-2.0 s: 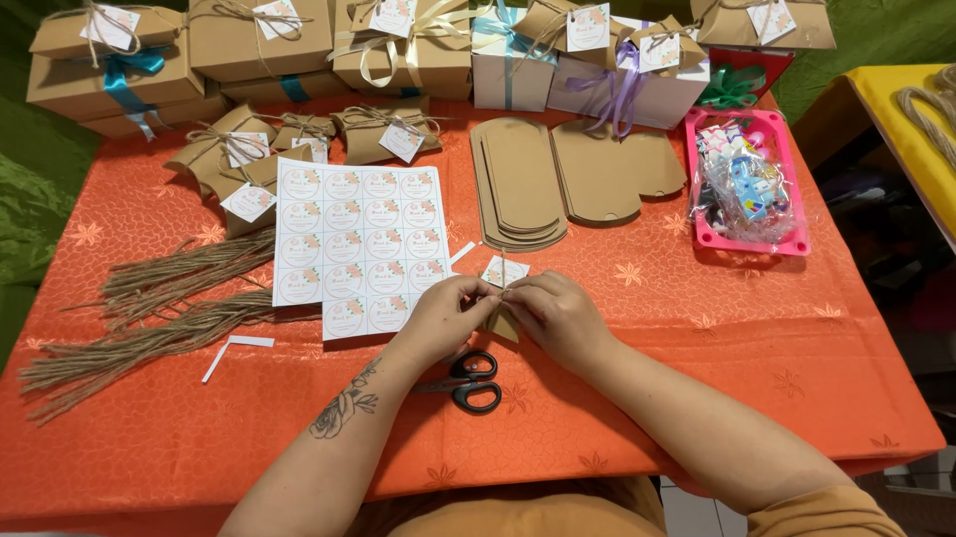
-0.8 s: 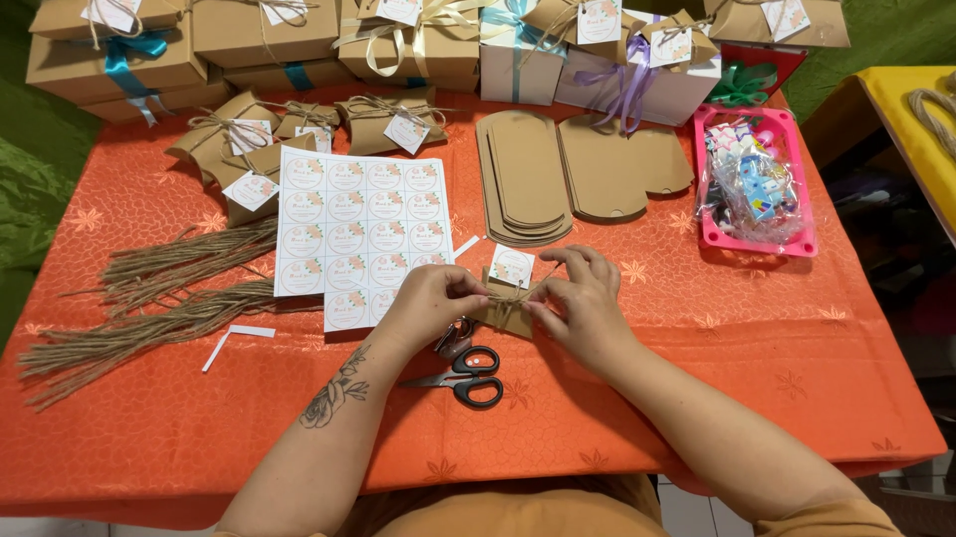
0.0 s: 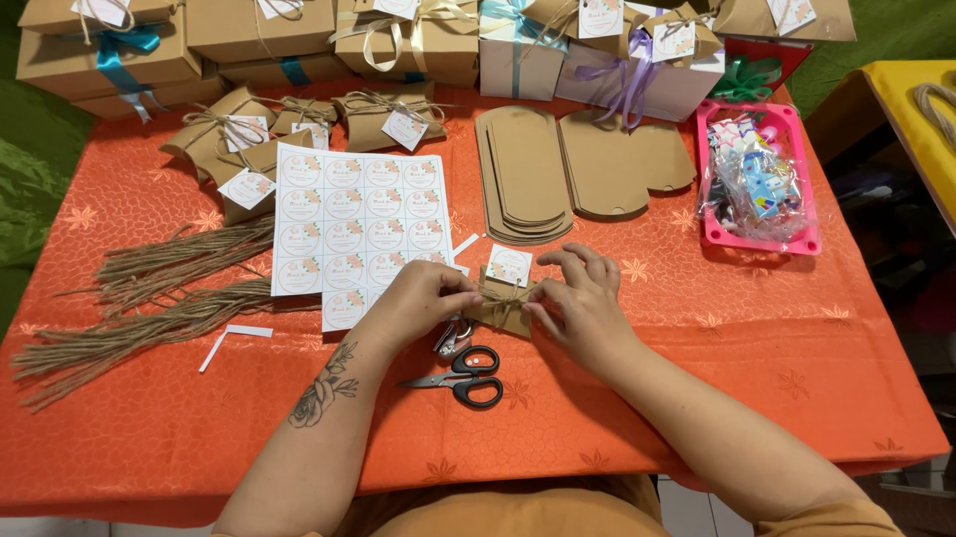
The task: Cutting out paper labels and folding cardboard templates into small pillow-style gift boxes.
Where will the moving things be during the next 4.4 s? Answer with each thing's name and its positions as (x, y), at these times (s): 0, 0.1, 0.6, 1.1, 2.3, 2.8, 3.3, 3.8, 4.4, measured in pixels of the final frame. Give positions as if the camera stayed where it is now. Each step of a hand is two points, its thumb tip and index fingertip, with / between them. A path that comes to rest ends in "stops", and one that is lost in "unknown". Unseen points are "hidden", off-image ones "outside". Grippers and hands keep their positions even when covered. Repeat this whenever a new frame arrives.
small kraft pillow box with twine bow and tag: (505, 306) (504, 306) (506, 297) (505, 285) (506, 237) (301, 105) (298, 100) (291, 99) (298, 97)
left hand: (474, 298)/(476, 302) (474, 301)/(473, 304) (473, 295)/(464, 270) (494, 296)/(478, 290) (479, 264)/(468, 210) (285, 138)/(251, 91) (279, 100)/(261, 74) (269, 110)/(254, 76) (343, 201)/(327, 182)
right hand: (528, 307)/(540, 303) (529, 306)/(542, 305) (538, 294)/(559, 297) (545, 300)/(538, 281) (533, 245)/(530, 228) (497, 258)/(500, 238) (501, 266)/(496, 253) (499, 272)/(494, 260) (496, 268)/(493, 251)

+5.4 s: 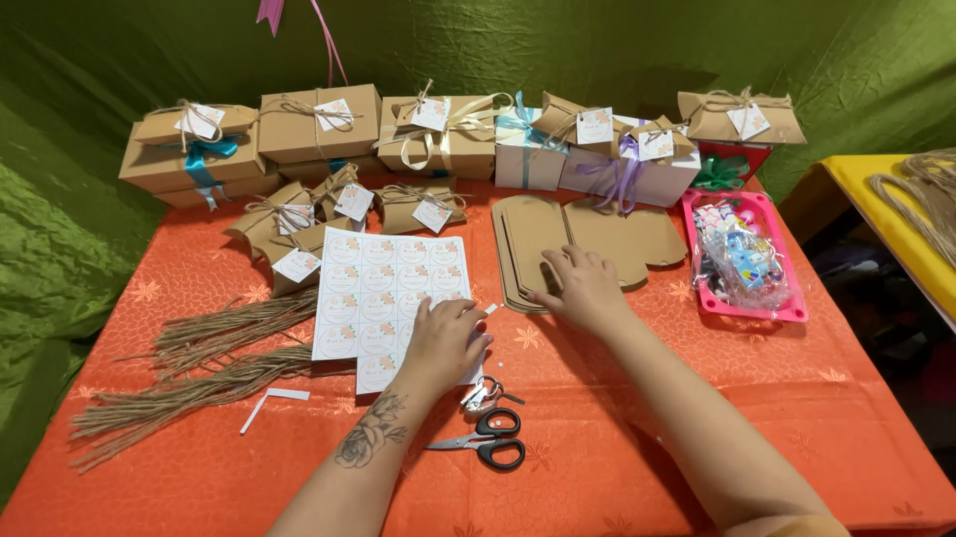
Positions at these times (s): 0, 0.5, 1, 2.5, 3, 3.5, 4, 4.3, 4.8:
large kraft cardboard pillow box template: hidden (507, 252) (507, 252) (507, 252) (508, 253) (516, 247) (488, 240) (496, 192) (498, 243)
left hand: (488, 338)/(485, 319) (513, 282)/(498, 268) (509, 283)/(495, 268) (500, 273)/(490, 261) (497, 274)/(498, 262) (512, 275)/(507, 262) (461, 238)/(465, 239) (441, 232)/(449, 216) (433, 252)/(504, 229)
right hand: (532, 295)/(546, 254) (520, 292)/(543, 261) (524, 294)/(545, 265) (529, 289)/(549, 263) (527, 293)/(548, 267) (531, 284)/(550, 259) (528, 290)/(547, 264) (544, 262)/(548, 250) (537, 265)/(527, 243)

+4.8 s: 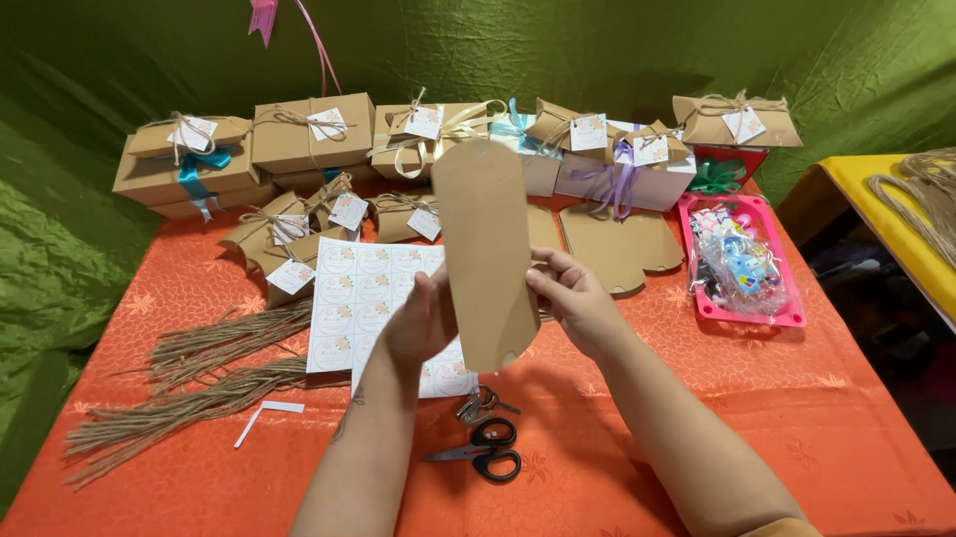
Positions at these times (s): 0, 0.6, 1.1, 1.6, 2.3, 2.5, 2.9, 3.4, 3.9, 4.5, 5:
large kraft cardboard pillow box template: (487, 257) (497, 312) (547, 349) (554, 342) (549, 329) (534, 336) (524, 337) (527, 342) (536, 342) (548, 318) (519, 299)
left hand: (420, 268)/(493, 242) (532, 399)/(485, 265) (560, 424)/(534, 286) (568, 411)/(525, 289) (527, 394)/(514, 283) (503, 334)/(503, 296) (484, 330)/(493, 305) (485, 342)/(501, 337) (514, 383)/(513, 330) (567, 377)/(537, 307) (539, 335)/(508, 298)
right hand: (528, 277)/(517, 255) (507, 383)/(560, 270) (540, 424)/(576, 266) (545, 417)/(545, 271) (528, 393)/(559, 270) (522, 390)/(551, 279) (521, 393)/(544, 279) (535, 403)/(539, 285) (536, 401)/(535, 294) (569, 310)/(554, 265) (518, 368)/(515, 297)

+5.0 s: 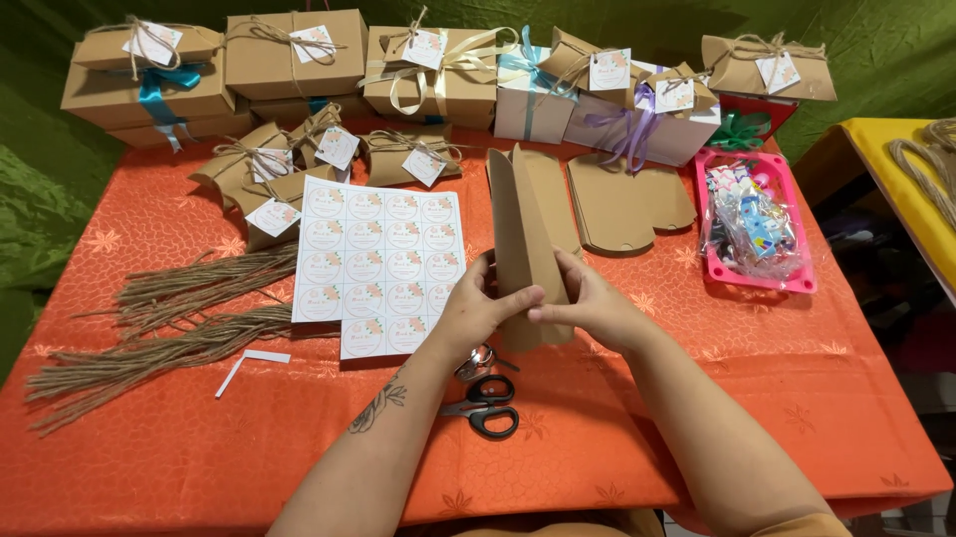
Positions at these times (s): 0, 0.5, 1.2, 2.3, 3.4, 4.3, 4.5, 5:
large kraft cardboard pillow box template: (527, 251) (557, 282) (571, 282) (493, 217) (497, 234) (500, 239) stops
left hand: (550, 290)/(514, 249) (570, 343)/(552, 278) (579, 349)/(554, 274) (558, 252)/(533, 152) (558, 278)/(558, 188) (557, 284)/(560, 186) (561, 278)/(569, 191) (568, 277)/(575, 196)
right hand: (524, 324)/(523, 249) (548, 283)/(550, 236) (562, 277)/(577, 225) (639, 231)/(653, 145) (577, 230)/(562, 211) (578, 254)/(568, 227) (575, 243)/(570, 234) (595, 210)/(575, 206)

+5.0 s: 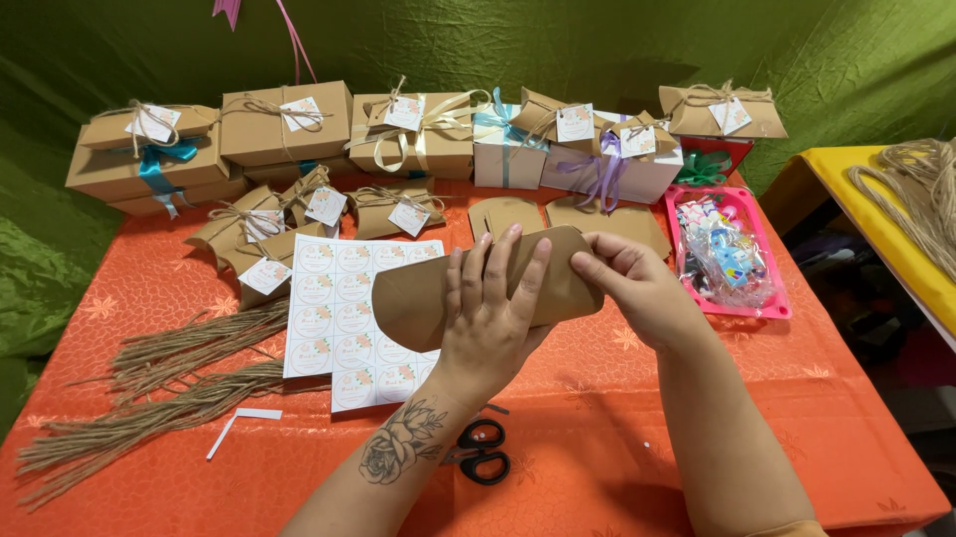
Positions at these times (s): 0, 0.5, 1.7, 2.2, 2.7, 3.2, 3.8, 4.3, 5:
left hand: (550, 317)/(546, 243) (564, 301)/(543, 248) (550, 314)/(519, 233) (552, 308)/(508, 230) (547, 305)/(510, 236) (552, 301)/(518, 244) (545, 303)/(508, 235) (550, 298)/(533, 250) (546, 318)/(522, 246)
right hand: (565, 255)/(547, 252) (568, 252)/(562, 248) (569, 282)/(586, 242) (562, 273)/(561, 251) (543, 285)/(549, 259) (550, 276)/(546, 252) (539, 281)/(548, 237) (553, 282)/(560, 256) (547, 279)/(535, 266)

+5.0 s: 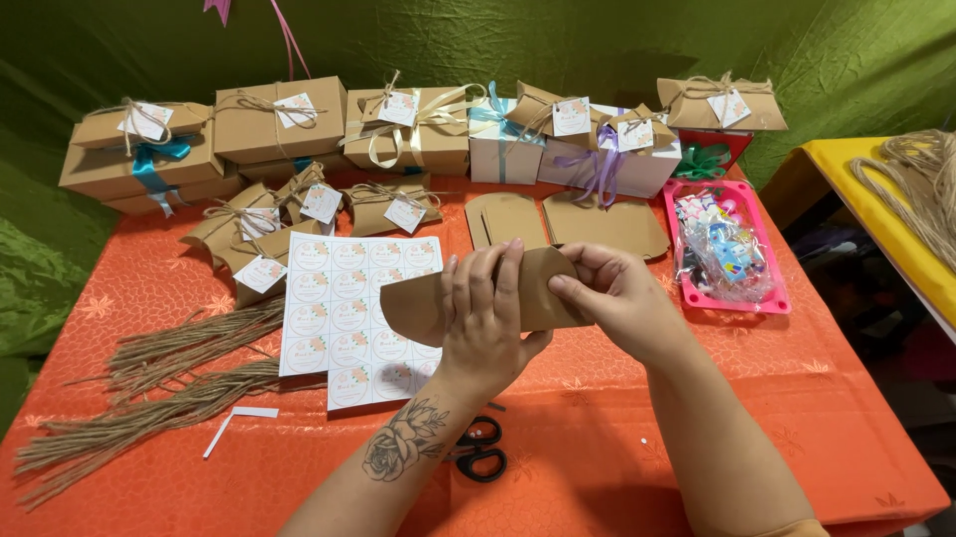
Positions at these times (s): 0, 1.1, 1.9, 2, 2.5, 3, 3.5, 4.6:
large kraft cardboard pillow box template: (485, 295) (478, 288) (468, 286) (469, 286) (465, 282) (465, 279) (471, 301) (512, 298)
left hand: (543, 315)/(516, 242) (535, 319)/(480, 222) (531, 312)/(460, 215) (531, 313)/(459, 216) (527, 307)/(455, 210) (530, 302)/(464, 212) (539, 307)/(489, 231) (534, 330)/(528, 295)
right hand: (542, 276)/(530, 263) (544, 304)/(532, 264) (527, 287)/(530, 276) (526, 286)/(531, 275) (519, 285)/(522, 259) (517, 293)/(519, 263) (514, 288)/(507, 278) (542, 311)/(545, 270)

